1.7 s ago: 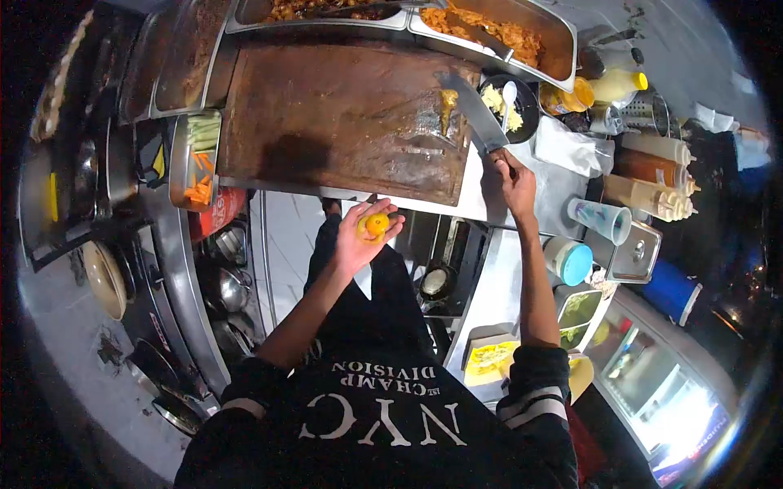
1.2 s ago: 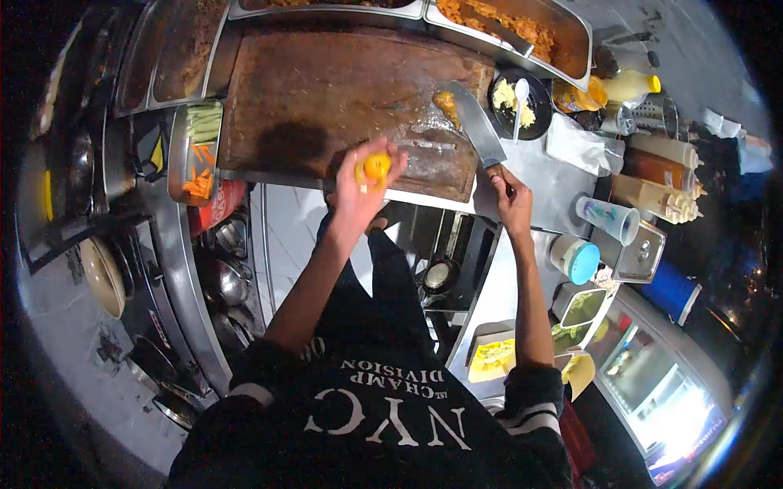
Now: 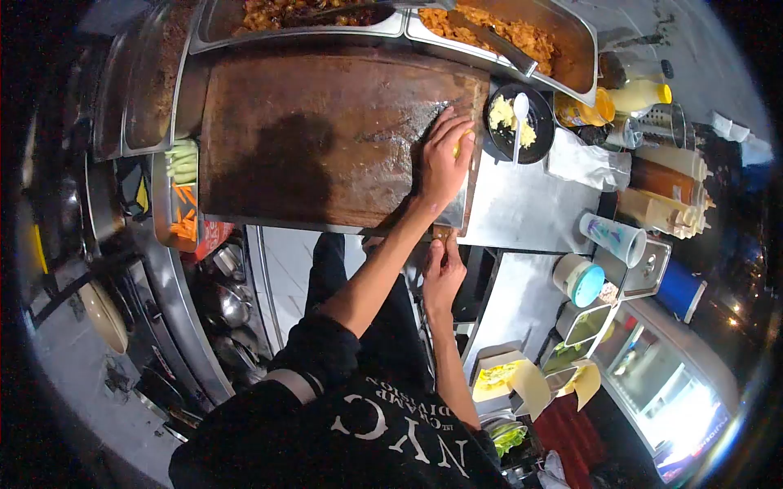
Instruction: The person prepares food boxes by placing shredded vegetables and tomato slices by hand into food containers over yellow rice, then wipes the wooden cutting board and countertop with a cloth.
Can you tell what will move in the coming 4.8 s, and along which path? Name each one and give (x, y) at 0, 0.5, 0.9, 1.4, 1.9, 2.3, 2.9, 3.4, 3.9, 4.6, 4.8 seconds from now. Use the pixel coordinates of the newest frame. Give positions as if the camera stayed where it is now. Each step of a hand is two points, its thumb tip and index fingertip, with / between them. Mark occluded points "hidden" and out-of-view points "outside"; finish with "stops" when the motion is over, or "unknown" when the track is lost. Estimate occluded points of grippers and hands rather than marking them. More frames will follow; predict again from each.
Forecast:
large kitchen knife with wooden handle: (454, 202) (423, 183) (389, 189) (419, 459) outside outside outside outside outside (399, 482) (375, 446)
yellow-orange tomato end piece: (458, 149) (412, 116) (376, 114) (456, 369) (403, 470) outside hidden hidden hidden hidden hidden
tomato pulp scraps: hidden (418, 109) (397, 100) hidden hidden hidden hidden hidden hidden hidden hidden
left hand: (470, 134)/(470, 123) (409, 93)/(411, 80) (358, 83)/(385, 72) (463, 365)/(480, 368) (412, 472)/(412, 475) outside outside/(327, 487) (332, 481)/(334, 478) (311, 467)/(311, 465) (278, 410)/(279, 406) (257, 408)/(256, 400)
right hand: (438, 242)/(449, 230) (417, 256)/(444, 222) (364, 291)/(403, 260) (368, 469)/(389, 463) (316, 488)/(318, 487) outside/(299, 487) outside outside outside (385, 480)/(390, 475) (372, 453)/(381, 445)

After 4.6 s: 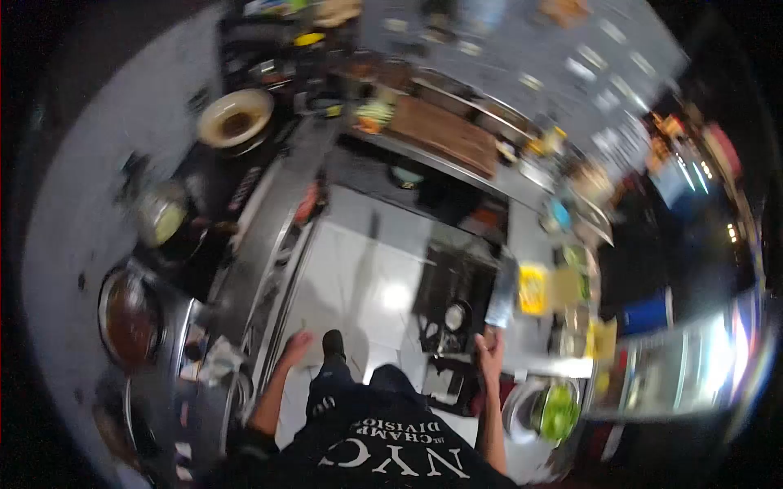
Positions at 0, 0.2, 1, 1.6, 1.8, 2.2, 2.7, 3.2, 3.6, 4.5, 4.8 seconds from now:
large kitchen knife with wooden handle: (500, 297) (478, 243) (318, 49) (340, 58) (378, 82) (372, 74) (357, 83) (393, 74) (368, 65) (359, 86) (384, 83)
dark green and yellow sponge: (329, 115) (329, 115) (329, 115) (330, 118) (333, 119) (353, 91) (346, 95) (342, 81) (382, 85) (358, 97) (341, 103)
left hand: (310, 335)/(311, 335) (343, 258)/(343, 256) (349, 163)/(348, 162) (327, 106)/(320, 103) (329, 107)/(322, 106) (342, 75)/(348, 73) (344, 75)/(353, 79) (335, 63)/(345, 64) (368, 66)/(379, 67) (342, 79)/(356, 76) (325, 87)/(337, 82)
right hand: (478, 336)/(480, 334) (468, 279)/(473, 274) (334, 61)/(328, 51) (364, 68)/(363, 63) (395, 92)/(397, 90) (386, 90)/(386, 91) (368, 95)/(369, 94) (405, 86)/(402, 89) (389, 79)/(388, 70) (387, 97)/(384, 92) (410, 80)/(409, 85)

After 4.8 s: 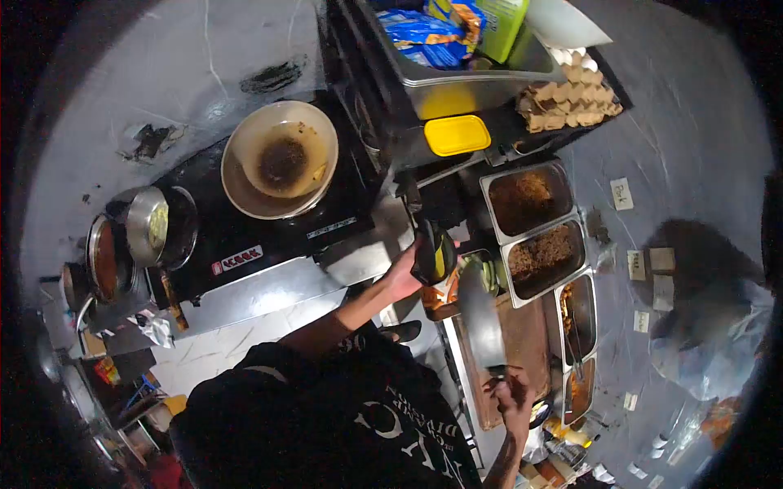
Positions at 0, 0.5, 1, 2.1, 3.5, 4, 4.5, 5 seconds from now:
large kitchen knife with wooden handle: (485, 324) (436, 219) hidden hidden hidden hidden hidden hidden
dark green and yellow sponge: (434, 254) (406, 278) (482, 290) (564, 417) (554, 408) (545, 374) (557, 378) (559, 353)
left hand: (422, 232)/(450, 236) (426, 259)/(443, 270) (433, 267)/(450, 269) (468, 349)/(484, 334) (472, 353)/(485, 333) (471, 351)/(485, 333) (471, 350)/(484, 332) (473, 348)/(473, 329)
right hand: (496, 378)/(496, 369) (457, 254)/(426, 254) (461, 211)/(476, 189) (515, 405)/(537, 395) (526, 411)/(539, 405) (512, 374)/(527, 364) (531, 370)/(546, 363) (544, 335)/(549, 326)

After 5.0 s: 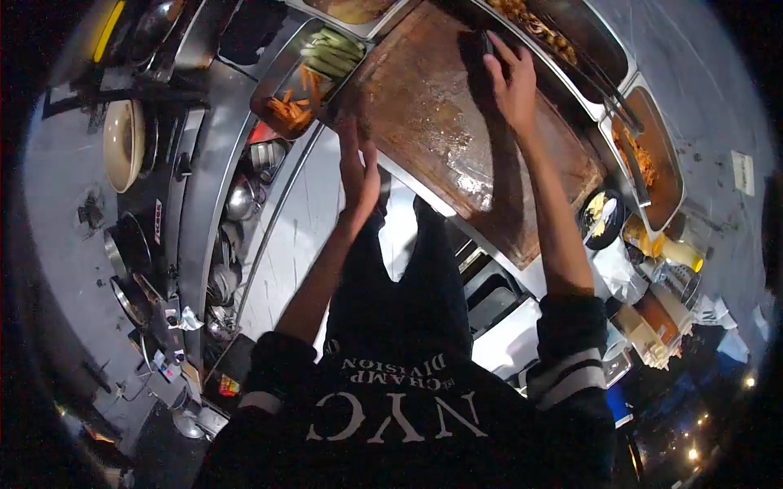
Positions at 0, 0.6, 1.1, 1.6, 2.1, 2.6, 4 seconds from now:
dark green and yellow sponge: (487, 51) (389, 113) (420, 101) (445, 61) (517, 222) (390, 115) (524, 248)
left hand: (371, 141)/(353, 116) (356, 152)/(343, 135) (343, 155)/(340, 136) (345, 150)/(340, 132) (343, 149)/(340, 131) (338, 152)/(338, 133) (344, 153)/(351, 135)
right hand: (494, 59)/(488, 38) (392, 130)/(372, 134) (439, 113)/(412, 114) (457, 65)/(445, 56) (529, 216)/(535, 199) (391, 131)/(371, 119) (519, 249)/(531, 232)

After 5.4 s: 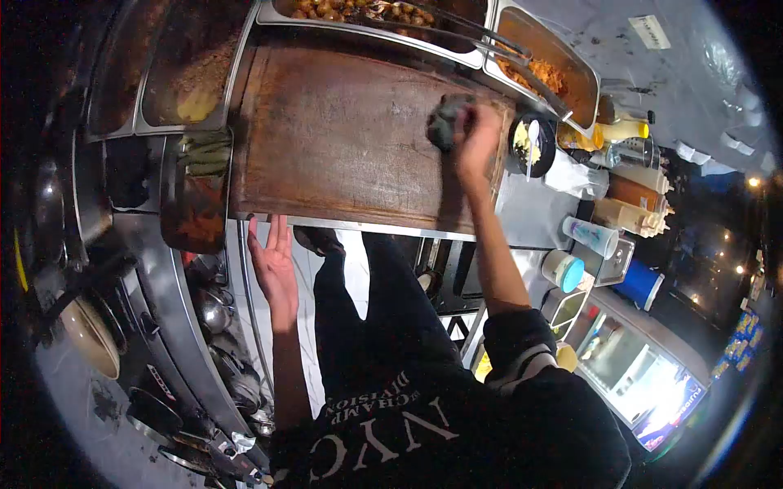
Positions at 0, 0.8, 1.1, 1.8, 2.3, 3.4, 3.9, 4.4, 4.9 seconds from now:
dark green and yellow sponge: (451, 122) (310, 149) (307, 76) (308, 209) (557, 220) (532, 281) (234, 304) (126, 170) (123, 177)
grey wiping cloth: (128, 174) (128, 174) (128, 174) (128, 174) (128, 174) (128, 174) (128, 174) (128, 174) (91, 242)
left hand: (249, 241)/(257, 215) (250, 244)/(256, 216) (250, 245)/(256, 216) (238, 243)/(258, 216) (242, 250)/(265, 229) (411, 285)/(418, 273) (246, 362)/(248, 346) (249, 367)/(247, 352) (202, 341)/(206, 321)
right hand: (457, 112)/(461, 107) (336, 159)/(317, 136) (339, 83)/(322, 63) (318, 228)/(302, 215) (546, 220)/(557, 213) (521, 288)/(532, 276) (236, 295)/(231, 272) (144, 159)/(146, 146) (117, 259)/(107, 226)

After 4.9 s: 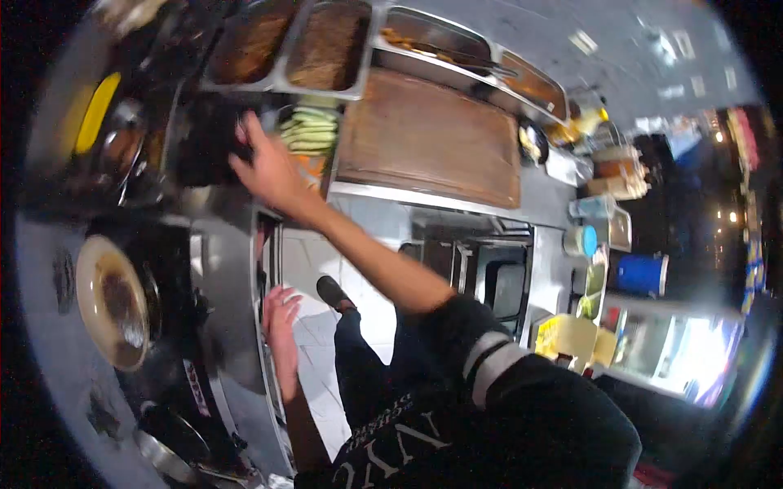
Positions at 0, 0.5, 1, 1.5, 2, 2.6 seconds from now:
grey wiping cloth: (218, 141) (506, 175) (472, 134) (375, 208) (555, 197) (571, 195)
left hand: (277, 302)/(281, 288) (394, 235)/(396, 232) (420, 229)/(421, 226) (367, 262)/(369, 259) (392, 247)/(391, 245) (458, 234)/(455, 233)
right hand: (239, 164)/(249, 128) (505, 192)/(514, 167) (456, 134)/(464, 116) (402, 220)/(384, 205) (541, 212)/(545, 200) (561, 201)/(566, 189)

